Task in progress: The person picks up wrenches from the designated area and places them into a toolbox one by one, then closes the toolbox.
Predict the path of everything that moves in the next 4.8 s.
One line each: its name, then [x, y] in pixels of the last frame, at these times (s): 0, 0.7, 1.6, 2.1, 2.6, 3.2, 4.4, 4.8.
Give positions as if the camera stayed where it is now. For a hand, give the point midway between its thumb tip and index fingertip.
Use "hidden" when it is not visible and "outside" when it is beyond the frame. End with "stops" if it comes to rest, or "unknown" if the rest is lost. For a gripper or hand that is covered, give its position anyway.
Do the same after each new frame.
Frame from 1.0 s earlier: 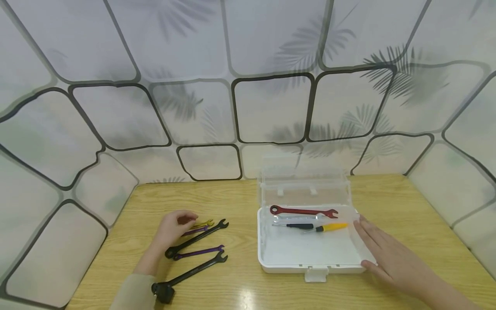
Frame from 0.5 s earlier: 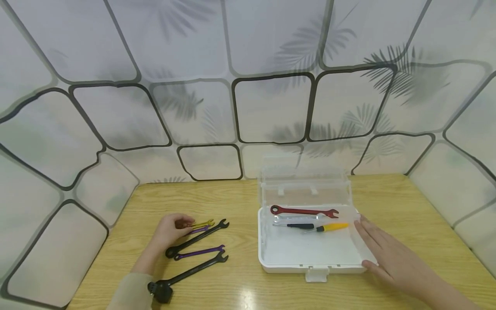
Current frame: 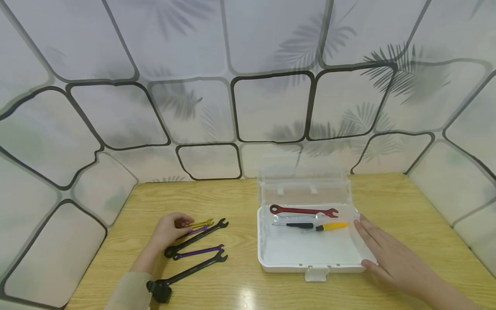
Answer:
yellow wrench: [198, 225] [199, 225] [200, 225] [202, 223] [212, 213] [230, 207] [281, 199] [297, 199]
left hand: [192, 225] [193, 227] [194, 229] [196, 225] [205, 215] [224, 208] [273, 199] [288, 198]

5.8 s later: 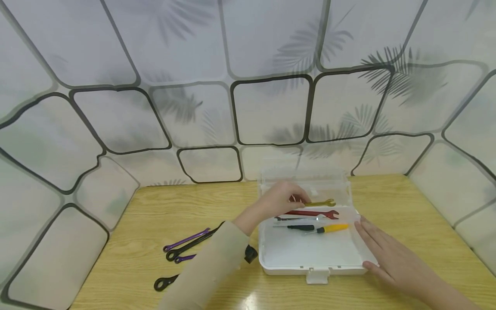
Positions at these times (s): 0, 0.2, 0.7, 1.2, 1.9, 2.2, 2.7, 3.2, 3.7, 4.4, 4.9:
yellow wrench: [315, 204] [314, 207] [312, 211] [300, 211] stops
left hand: [306, 204] [306, 206] [304, 210] [300, 208] [288, 206] [281, 204] [259, 201] [240, 202] [221, 205] [196, 216] [192, 229]

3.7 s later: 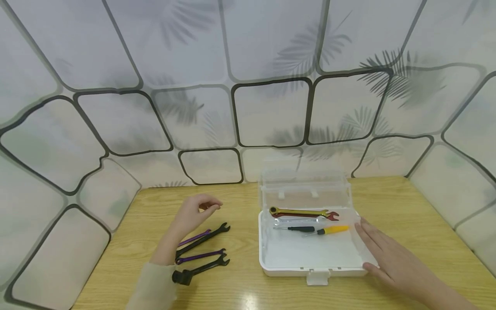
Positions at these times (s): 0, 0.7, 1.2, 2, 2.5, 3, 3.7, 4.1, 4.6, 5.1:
small purple wrench: [194, 239] [194, 239] [194, 239] [194, 239] [196, 237] [196, 235] [195, 233] [199, 224] [211, 211] [220, 199]
left hand: [221, 206] [197, 218] [193, 230] [190, 237] [191, 240] [190, 239] [190, 235] [195, 226] [206, 212] [216, 201]

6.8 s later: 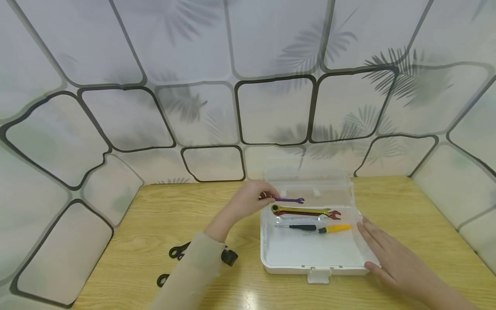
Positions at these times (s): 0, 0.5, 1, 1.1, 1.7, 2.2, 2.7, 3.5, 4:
small purple wrench: [285, 200] [302, 203] [311, 213] [310, 213] [310, 218] [305, 218] stops
left hand: [276, 199] [293, 202] [303, 210] [303, 211] [305, 214] [301, 212] [293, 210] [274, 208] [255, 207]

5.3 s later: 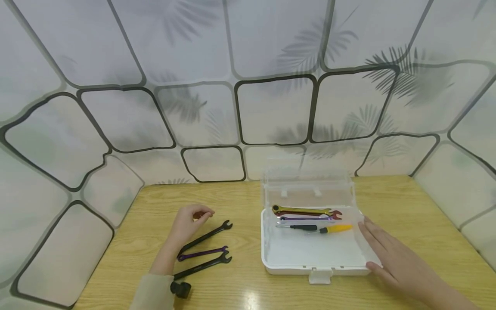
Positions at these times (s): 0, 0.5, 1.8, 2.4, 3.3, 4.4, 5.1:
medium black wrench: [203, 238] [203, 238] [209, 234] [210, 235] [212, 237] [217, 218] [236, 199]
left hand: [212, 213] [209, 223] [206, 237] [207, 239] [208, 241] [214, 220] [232, 201]

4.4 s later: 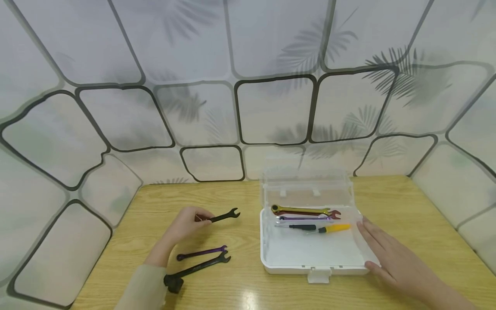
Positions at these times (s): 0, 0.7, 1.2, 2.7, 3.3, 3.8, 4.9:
medium black wrench: [216, 218] [235, 199] [253, 191] [317, 202] [324, 207] [320, 213] [308, 212]
left hand: [213, 220] [232, 200] [250, 193] [311, 201] [317, 207] [314, 211] [297, 203]

